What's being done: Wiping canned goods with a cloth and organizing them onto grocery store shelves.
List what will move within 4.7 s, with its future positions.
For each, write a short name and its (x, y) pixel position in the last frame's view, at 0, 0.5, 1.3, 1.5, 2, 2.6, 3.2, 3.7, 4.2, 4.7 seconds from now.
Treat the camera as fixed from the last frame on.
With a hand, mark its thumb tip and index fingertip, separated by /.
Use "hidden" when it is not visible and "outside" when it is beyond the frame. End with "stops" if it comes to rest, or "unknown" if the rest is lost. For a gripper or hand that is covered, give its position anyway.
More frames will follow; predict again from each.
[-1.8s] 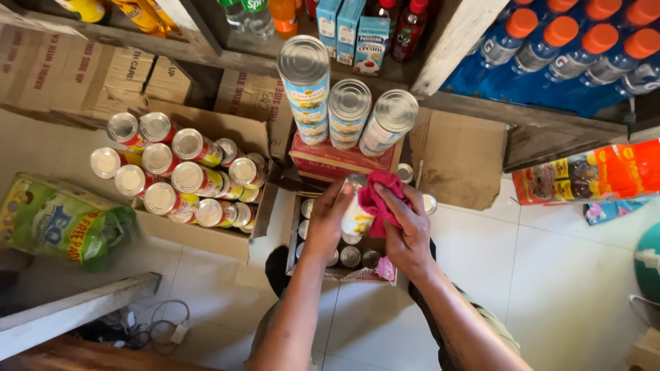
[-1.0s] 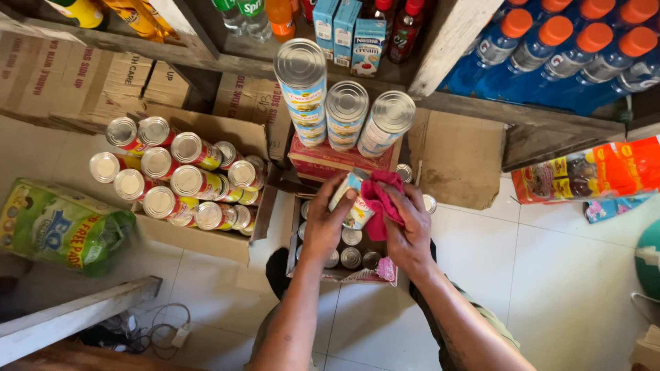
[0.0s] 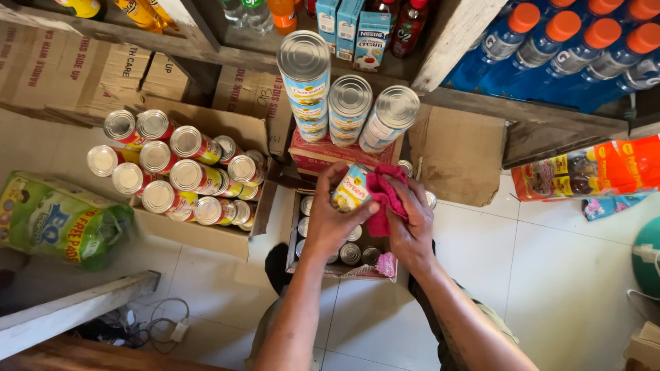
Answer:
pink-red cloth: (385, 195) (389, 196) (393, 196) (386, 196) (373, 194) (369, 201) (359, 219) (372, 202) (359, 219) (366, 211)
left hand: (375, 205)/(345, 165) (340, 183)/(356, 180) (368, 198)/(363, 184) (380, 225)/(361, 177) (362, 214)/(356, 171) (359, 213)/(359, 174) (365, 212)/(360, 175) (357, 214)/(359, 173) (365, 205)/(348, 171) (363, 207)/(347, 172)
right hand: (390, 207)/(388, 178) (392, 206)/(390, 179) (396, 209)/(390, 181) (394, 211)/(384, 180) (381, 211)/(372, 183) (375, 211)/(372, 191) (369, 231)/(361, 206) (381, 215)/(377, 188) (366, 233)/(363, 205) (376, 223)/(369, 200)

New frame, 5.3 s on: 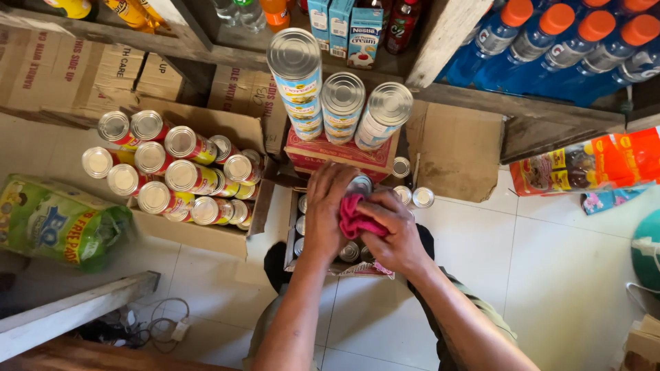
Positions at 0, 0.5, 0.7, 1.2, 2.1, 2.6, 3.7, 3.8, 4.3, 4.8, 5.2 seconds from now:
blue and white labeled milk can: (357, 190) (355, 189) (352, 193) (357, 190) (359, 187) (346, 186) (347, 185) (349, 187) (366, 205) (366, 193) (367, 195)
pink-red cloth: (358, 217) (360, 214) (371, 200) (367, 210) (360, 209) (370, 199) (392, 202) (385, 202) (386, 196) (379, 214) (388, 201)
left hand: (367, 207)/(355, 169) (367, 207)/(354, 168) (361, 206)/(353, 166) (363, 205)/(355, 168) (367, 211)/(358, 168) (356, 188)/(338, 159) (357, 192)/(336, 157) (356, 192)/(339, 160) (377, 216)/(370, 170) (369, 216)/(352, 159) (356, 208)/(359, 165)
right hand: (366, 230)/(358, 206) (369, 228)/(360, 207) (377, 217)/(372, 189) (373, 225)/(366, 199) (371, 227)/(360, 201) (376, 217)/(368, 189) (397, 199)/(395, 173) (387, 201)/(387, 175) (386, 203)/(385, 184) (386, 221)/(379, 205) (386, 205)/(389, 188)

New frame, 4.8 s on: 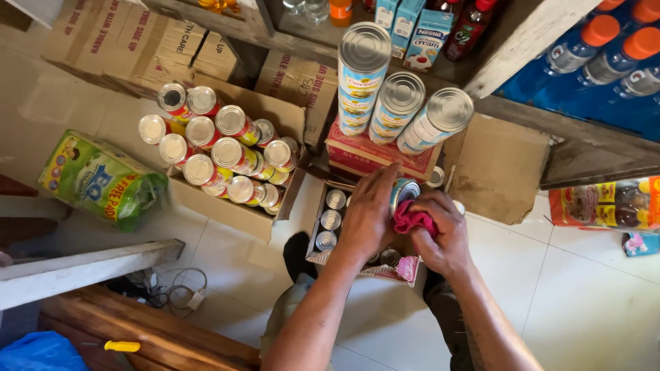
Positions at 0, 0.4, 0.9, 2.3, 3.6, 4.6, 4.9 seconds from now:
blue and white labeled milk can: (403, 196) (403, 197) (397, 194) (403, 192) (391, 190) (402, 216) (387, 217)
pink-red cloth: (412, 218) (423, 206) (411, 216) (410, 218) (442, 202) (434, 219) (429, 223)
left hand: (402, 219)/(395, 160) (390, 209)/(401, 167) (382, 205)/(393, 165) (397, 207)/(399, 167) (394, 204)/(388, 163) (406, 251)/(413, 193) (386, 242)/(402, 190)
right hand: (419, 227)/(414, 209) (421, 210)/(427, 194) (409, 222)/(412, 207) (407, 220)/(412, 202) (461, 191)/(462, 172) (435, 197)/(433, 184) (440, 194)/(423, 183)

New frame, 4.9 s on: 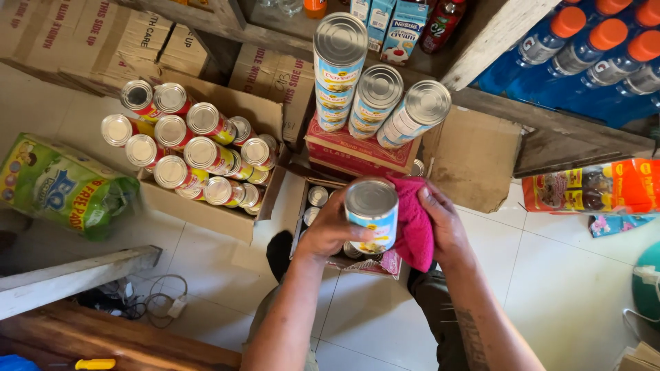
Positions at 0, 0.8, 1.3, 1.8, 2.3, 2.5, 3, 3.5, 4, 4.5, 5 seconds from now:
blue and white labeled milk can: (371, 214) (368, 198) (370, 205) (372, 204) (362, 194) (356, 189) (361, 184) stops
pink-red cloth: (412, 218) (406, 208) (407, 224) (410, 218) (397, 208) (380, 201) (370, 207) (388, 197) (377, 203) (371, 207) (377, 198)
left hand: (370, 239)/(385, 187) (380, 219)/(375, 170) (382, 224)/(381, 180) (384, 227)/(382, 180) (374, 213)/(365, 168) (353, 197)/(359, 165) (366, 195)/(358, 160) (365, 207)/(368, 165) (365, 206)/(367, 164) (364, 194)/(360, 160) (363, 201)/(365, 161)
right hand: (423, 189)/(406, 179) (396, 207)/(401, 171) (398, 213)/(391, 188) (401, 209)/(399, 189) (386, 193)/(392, 182) (368, 189)/(376, 175) (360, 206)/(361, 195) (382, 182)/(386, 173) (366, 196)/(373, 188) (358, 206)/(364, 195) (365, 188)/(372, 180)

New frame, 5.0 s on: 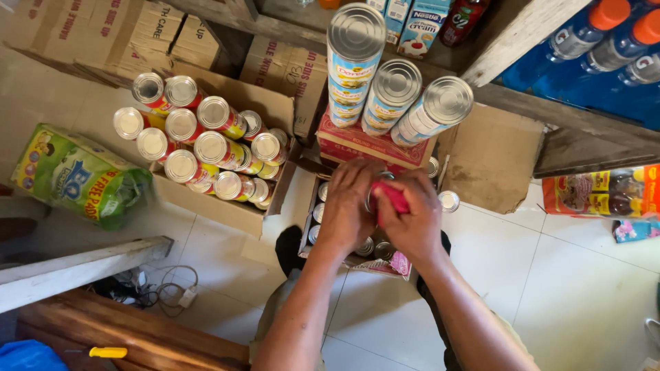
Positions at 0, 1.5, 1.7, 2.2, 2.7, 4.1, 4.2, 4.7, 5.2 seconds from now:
blue and white labeled milk can: (376, 190) (373, 190) (362, 182) (366, 182) stops
pink-red cloth: (391, 201) (429, 197) (408, 208) (379, 215) (395, 202) (394, 204) (398, 202) (384, 214) (403, 200)
left hand: (376, 203)/(379, 163) (382, 184)/(363, 162) (349, 161)/(364, 163) (343, 166)/(369, 170) (354, 168)/(375, 175) (342, 167)/(368, 173) (348, 168)/(372, 174) (337, 167)/(364, 171) (352, 169)/(371, 174)
right hand: (379, 191)/(386, 183) (430, 174)/(435, 174) (404, 192)/(409, 184) (368, 210)/(377, 200) (386, 194)/(395, 189) (384, 198)/(391, 191) (388, 194)/(397, 188) (377, 210)/(381, 199) (396, 195)/(403, 187)

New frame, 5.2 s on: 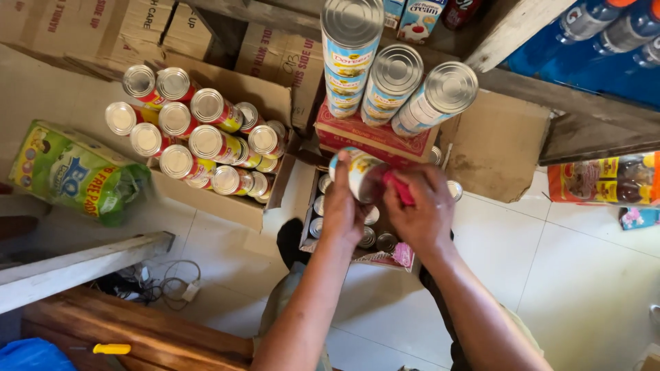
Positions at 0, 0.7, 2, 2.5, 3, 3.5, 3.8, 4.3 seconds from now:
pink-red cloth: (398, 188) (383, 198) (388, 192) (383, 199) (393, 190) (404, 180) (376, 201) (392, 190)
left hand: (345, 155)/(365, 160) (333, 152)/(355, 157) (343, 154)/(364, 160) (337, 152)/(355, 157) (341, 152)/(358, 158) (351, 155)/(366, 162) (337, 152)/(353, 154) (354, 152)/(364, 163)
right hand: (390, 183)/(397, 174) (373, 196)/(380, 185) (377, 188)/(386, 178) (374, 196)/(379, 187) (383, 186)/(391, 178) (394, 175)/(401, 168) (366, 199)/(371, 191) (388, 191)/(391, 185)

